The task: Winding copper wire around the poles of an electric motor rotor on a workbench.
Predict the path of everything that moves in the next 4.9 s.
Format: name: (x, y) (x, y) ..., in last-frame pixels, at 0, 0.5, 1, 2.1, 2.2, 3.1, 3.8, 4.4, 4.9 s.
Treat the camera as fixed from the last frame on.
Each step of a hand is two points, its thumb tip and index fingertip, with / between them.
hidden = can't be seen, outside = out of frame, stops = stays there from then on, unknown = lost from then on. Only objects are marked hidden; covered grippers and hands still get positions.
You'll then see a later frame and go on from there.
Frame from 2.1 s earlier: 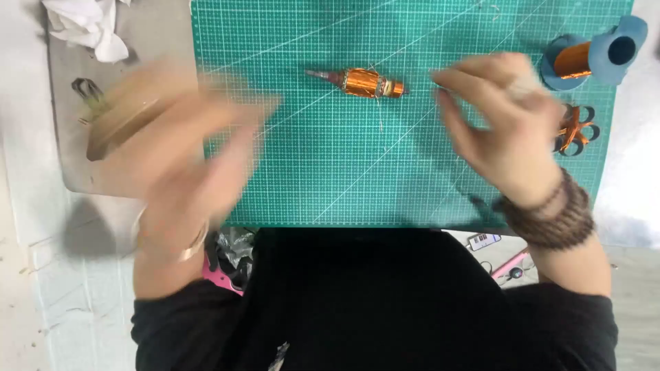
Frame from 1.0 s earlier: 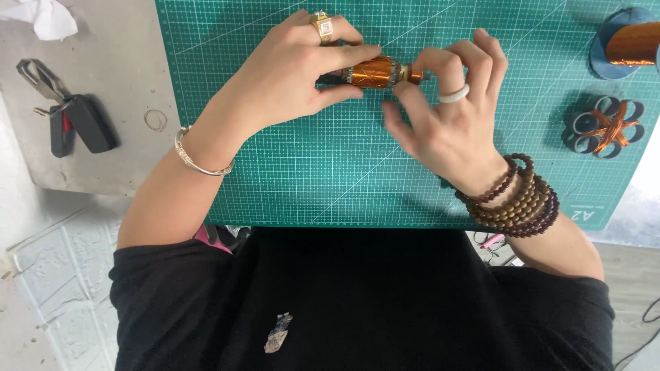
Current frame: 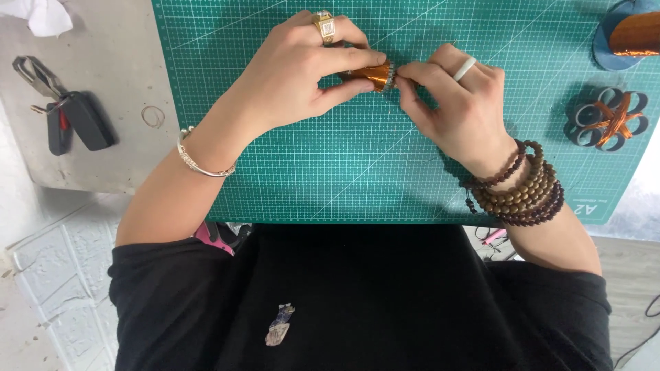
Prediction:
left hand: (373, 83)/(383, 58) (374, 91)/(382, 58) (364, 91)/(381, 61) (364, 95)/(382, 61) (363, 95)/(381, 61) (363, 95)/(379, 61) (363, 94)/(377, 62) (363, 95)/(376, 44) (363, 98)/(373, 58)

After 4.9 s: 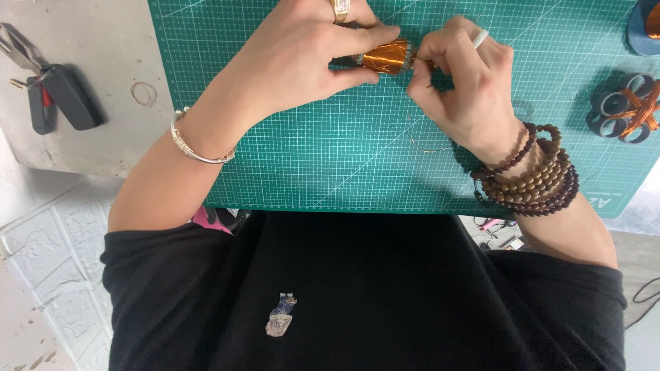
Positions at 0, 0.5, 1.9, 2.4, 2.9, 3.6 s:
copper-wound motor rotor: (387, 56) (387, 56) (400, 59) (405, 64) (407, 54) (400, 60)
left hand: (375, 79)/(390, 33) (375, 79)/(389, 33) (377, 50)/(383, 63) (425, 83)/(419, 44) (393, 55)/(383, 65) (396, 46)/(398, 47)
right hand: (427, 54)/(430, 62) (432, 54)/(436, 63) (426, 76)/(433, 82) (448, 65)/(458, 69) (444, 79)/(449, 87) (440, 44)/(443, 41)

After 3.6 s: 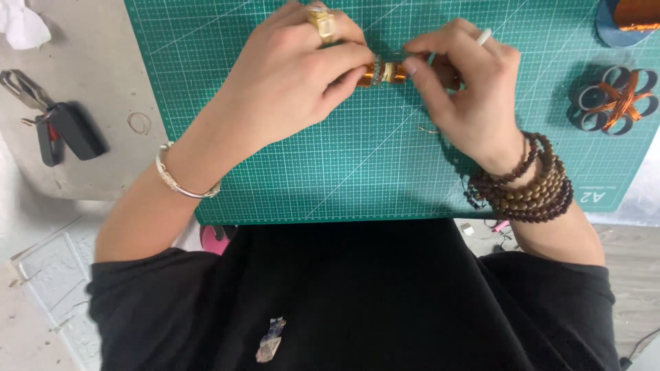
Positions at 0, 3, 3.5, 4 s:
copper-wound motor rotor: (367, 74) hidden hidden (353, 90)

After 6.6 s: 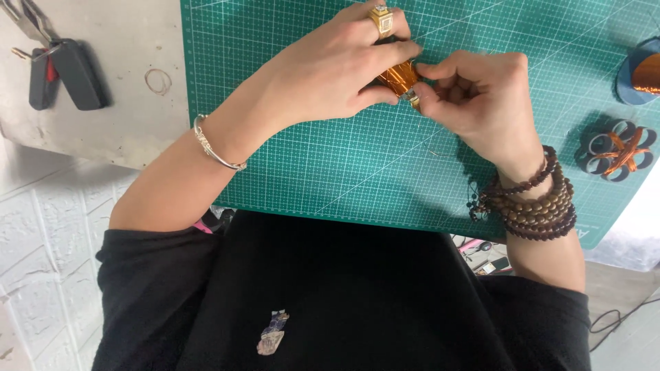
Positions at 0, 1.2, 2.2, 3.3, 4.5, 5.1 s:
left hand: (395, 100)/(415, 47) (396, 103)/(401, 70) (398, 100)/(414, 47) stops
right hand: (414, 86)/(421, 82) (416, 87)/(425, 77) (433, 95)/(436, 88) (433, 87)/(436, 91) (429, 84)/(435, 89) (428, 83)/(432, 91)

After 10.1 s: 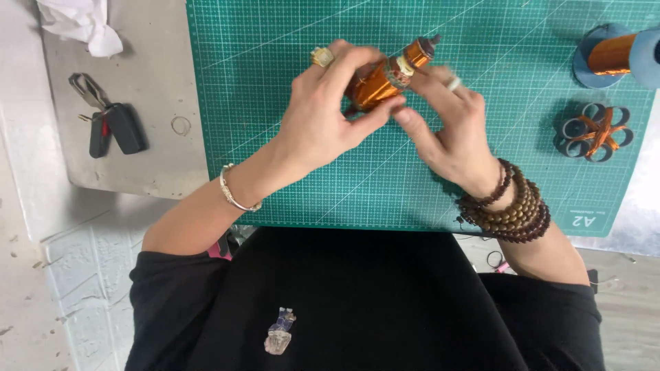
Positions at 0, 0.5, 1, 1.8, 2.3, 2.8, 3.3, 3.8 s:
copper-wound motor rotor: (379, 83) (449, 104) (433, 108) (434, 144) (428, 155) (411, 126) (415, 140) (417, 142)
left hand: (403, 101)/(380, 65) (431, 103)/(416, 88) (422, 117)/(418, 104) (430, 165)/(430, 117) (430, 183)/(424, 136) (414, 153)/(401, 111) (424, 164)/(409, 123) (414, 156)/(409, 128)
right hand: (397, 114)/(397, 80) (480, 85)/(427, 64) (454, 97)/(412, 63) (455, 144)/(411, 139) (443, 147)/(422, 152) (428, 145)/(443, 123) (436, 151)/(440, 140) (437, 152)/(443, 143)

